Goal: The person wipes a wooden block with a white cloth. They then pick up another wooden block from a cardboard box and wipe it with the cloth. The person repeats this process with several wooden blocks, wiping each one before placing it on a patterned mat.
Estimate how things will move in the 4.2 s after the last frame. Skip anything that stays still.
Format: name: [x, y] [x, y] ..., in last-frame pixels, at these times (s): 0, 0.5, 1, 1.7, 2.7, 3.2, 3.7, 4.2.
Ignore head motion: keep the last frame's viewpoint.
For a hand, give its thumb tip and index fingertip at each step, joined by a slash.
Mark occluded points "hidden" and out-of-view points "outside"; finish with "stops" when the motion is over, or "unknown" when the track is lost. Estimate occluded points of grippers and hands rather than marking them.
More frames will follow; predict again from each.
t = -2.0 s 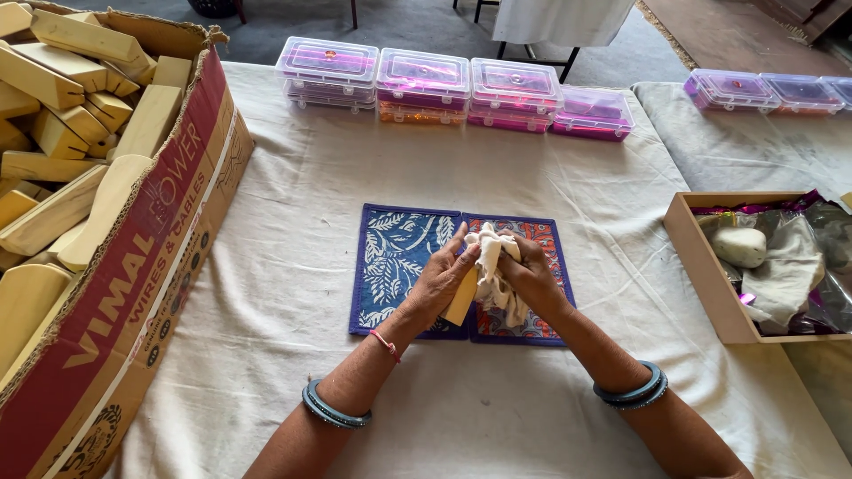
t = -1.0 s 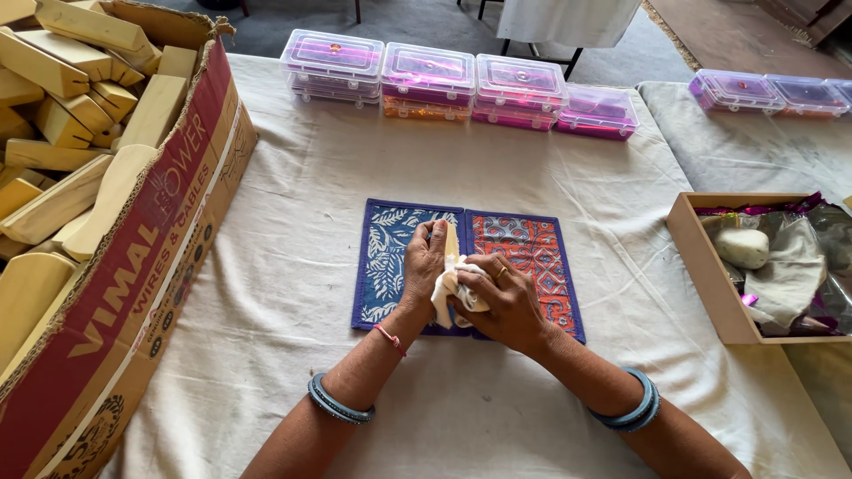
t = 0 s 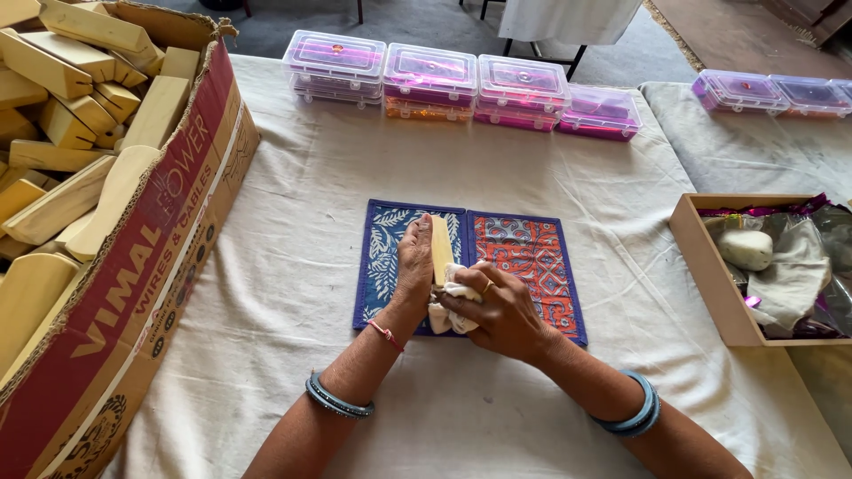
slotted wooden block: [442, 251] [453, 249] [462, 285] [464, 305] [449, 256] [476, 238] [454, 240] [463, 236]
white wiping cloth: [455, 299] [456, 296] [492, 267] [499, 279] [468, 299] [472, 286] [475, 284] [456, 288]
left hand: [423, 216]/[439, 227] [436, 222]/[460, 219] [475, 239]/[469, 221] [494, 262]/[468, 226] [438, 225]/[453, 211] [460, 244]/[477, 243] [442, 229]/[465, 228] [448, 237]/[473, 234]
right hand: [460, 318]/[438, 290] [456, 313]/[446, 280] [481, 272]/[484, 243] [487, 297]/[475, 254] [459, 309]/[471, 274] [465, 290]/[467, 252] [467, 301]/[466, 263] [458, 302]/[444, 268]

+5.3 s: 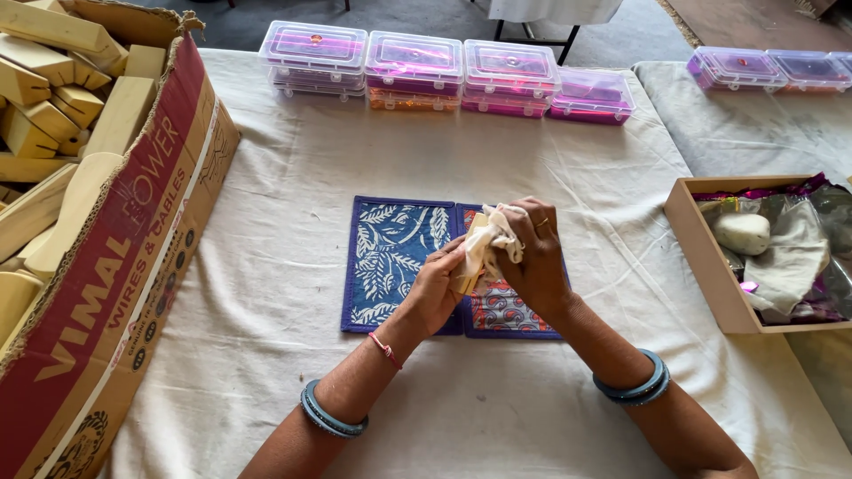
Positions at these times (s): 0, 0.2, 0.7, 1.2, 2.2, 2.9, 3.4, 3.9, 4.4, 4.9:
slotted wooden block: [471, 259] [460, 277] [460, 235] [467, 236] [465, 248] [454, 274] [467, 239] [458, 244] [447, 248] [458, 248]
white wiping cloth: [494, 241] [475, 254] [454, 284] [460, 280] [470, 267] [476, 253] [453, 287] [442, 307] [447, 312] [441, 327]
left hand: [462, 244]/[481, 231] [460, 243]/[480, 228] [446, 234]/[466, 230] [457, 239]/[472, 237] [457, 238]/[479, 237] [452, 230]/[480, 232] [426, 221]/[474, 225] [421, 216]/[474, 223] [434, 226]/[459, 239] [447, 232]/[468, 245]
right hand: [489, 247]/[498, 210] [472, 262]/[480, 229] [457, 296]/[447, 269] [462, 288]/[455, 257] [465, 275]/[476, 244] [468, 266]/[480, 235] [454, 301]/[446, 278] [447, 310]/[441, 288] [449, 321]/[447, 300] [442, 329]/[439, 309]

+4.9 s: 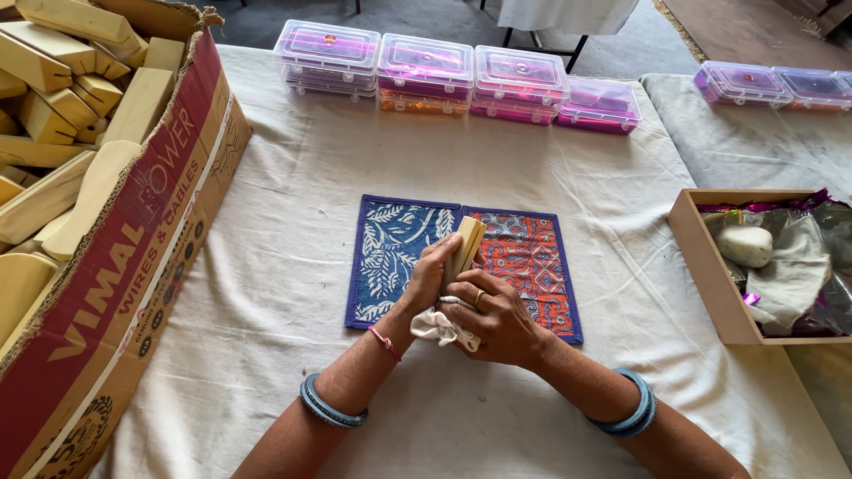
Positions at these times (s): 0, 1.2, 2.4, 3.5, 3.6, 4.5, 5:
slotted wooden block: [463, 249] [481, 247] [464, 287] [456, 275] [463, 275] [460, 289] [453, 270]
white wiping cloth: [445, 326] [455, 309] [487, 256] [472, 253] [490, 239] [495, 260] [490, 255]
left hand: [453, 233]/[473, 246] [470, 245]/[481, 256] [468, 247]/[483, 255] [455, 242]/[473, 243] [458, 238]/[482, 248] [467, 243]/[487, 257] [448, 232]/[464, 243]
right hand: [446, 328]/[443, 308] [452, 310]/[454, 286] [487, 248]/[487, 247] [472, 274]/[479, 236] [485, 252]/[495, 221] [481, 258]/[481, 249] [482, 250]/[492, 241]

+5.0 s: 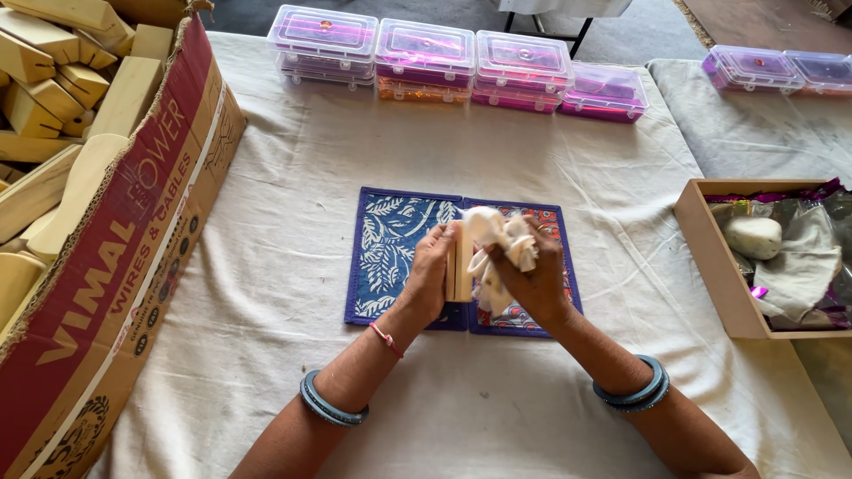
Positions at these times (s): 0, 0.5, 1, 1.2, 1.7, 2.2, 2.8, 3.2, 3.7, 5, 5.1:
slotted wooden block: [459, 263] [446, 240] [488, 244] [489, 241] [486, 246] [483, 241] [475, 238] [475, 242] [473, 248] stops
white wiping cloth: [498, 249] [453, 275] [519, 222] [518, 219] [517, 225] [525, 222] [491, 237] stops
left hand: [455, 224]/[470, 236] [433, 217]/[441, 212] [479, 243]/[486, 229] [483, 245]/[486, 225] [484, 248]/[485, 234] [483, 245]/[478, 230] [477, 243]/[476, 223] [479, 245]/[475, 225] [473, 238]/[482, 226] [469, 237]/[482, 233] [470, 237]/[482, 233]
right hand: [489, 243]/[500, 234] [452, 302]/[456, 257] [516, 220]/[527, 216] [508, 223]/[515, 224] [506, 226]/[517, 220] [522, 219]/[530, 205] [487, 247]/[492, 222] [485, 246]/[493, 227] [482, 245]/[491, 234] stops

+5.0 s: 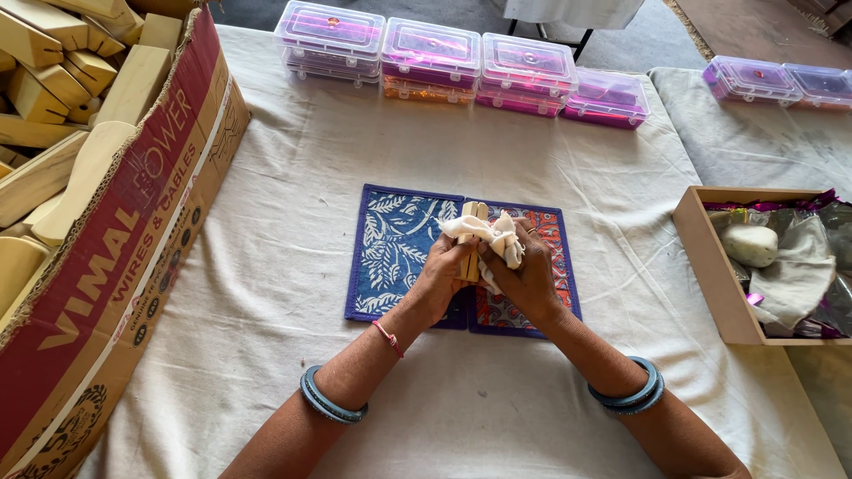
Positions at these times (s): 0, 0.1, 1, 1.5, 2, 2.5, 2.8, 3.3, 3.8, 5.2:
slotted wooden block: [471, 245] [471, 245] [471, 245] [470, 245] [465, 224] [470, 222] [467, 229] [472, 242] [477, 227] [474, 275]
white wiping cloth: [490, 238] [490, 238] [490, 238] [488, 238] [460, 259] [466, 253] [483, 256] [488, 242] [474, 255] [515, 229]
left hand: [472, 235]/[485, 231] [472, 234]/[484, 231] [472, 235]/[483, 232] [471, 233]/[482, 229] [451, 225]/[464, 221] [460, 232]/[466, 215] [453, 226]/[465, 208] [466, 235]/[481, 220] [452, 233]/[469, 220] [482, 236]/[498, 255]
right hand: [481, 247]/[491, 231] [482, 246]/[490, 231] [483, 249]/[490, 232] [481, 248]/[489, 230] [468, 281]/[465, 249] [475, 270]/[483, 239] [475, 277]/[481, 246] [502, 241]/[505, 221] [471, 276]/[474, 247] [521, 220]/[515, 217]

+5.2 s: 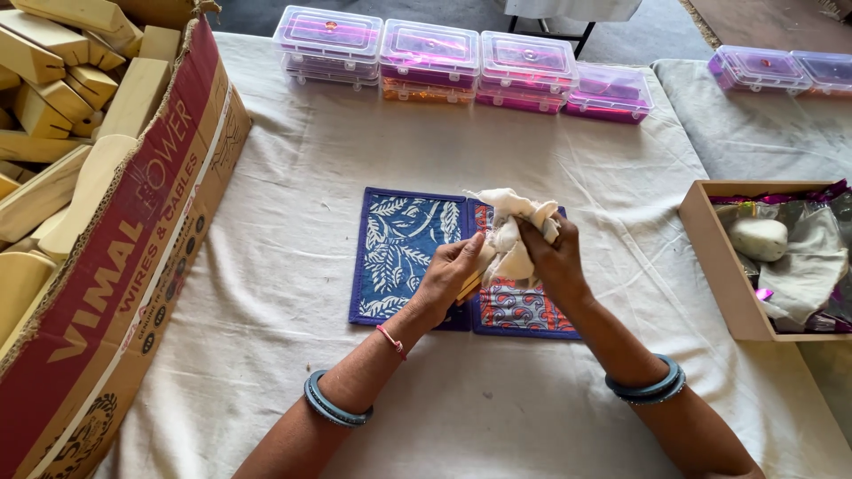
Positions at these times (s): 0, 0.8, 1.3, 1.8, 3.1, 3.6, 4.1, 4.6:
slotted wooden block: [474, 277] [456, 228] [476, 266] [459, 249] [471, 218] [468, 220] [464, 223] [456, 222]
white wiping cloth: [514, 230] [466, 278] [501, 263] [496, 289] [557, 270] [556, 274] [548, 276] [527, 284]
left hand: [481, 238]/[497, 256] [443, 222]/[464, 226] [462, 235]/[485, 249] [443, 235]/[432, 213] [456, 210]/[441, 196] [457, 236]/[444, 189] [455, 231]/[458, 207] [402, 236]/[394, 187]
right hand: [519, 221]/[514, 217] [469, 291]/[474, 252] [498, 262]/[503, 238] [490, 307]/[493, 271] [551, 264]/[565, 250] [555, 266]/[557, 238] [546, 266]/[554, 240] [509, 310]/[520, 266]

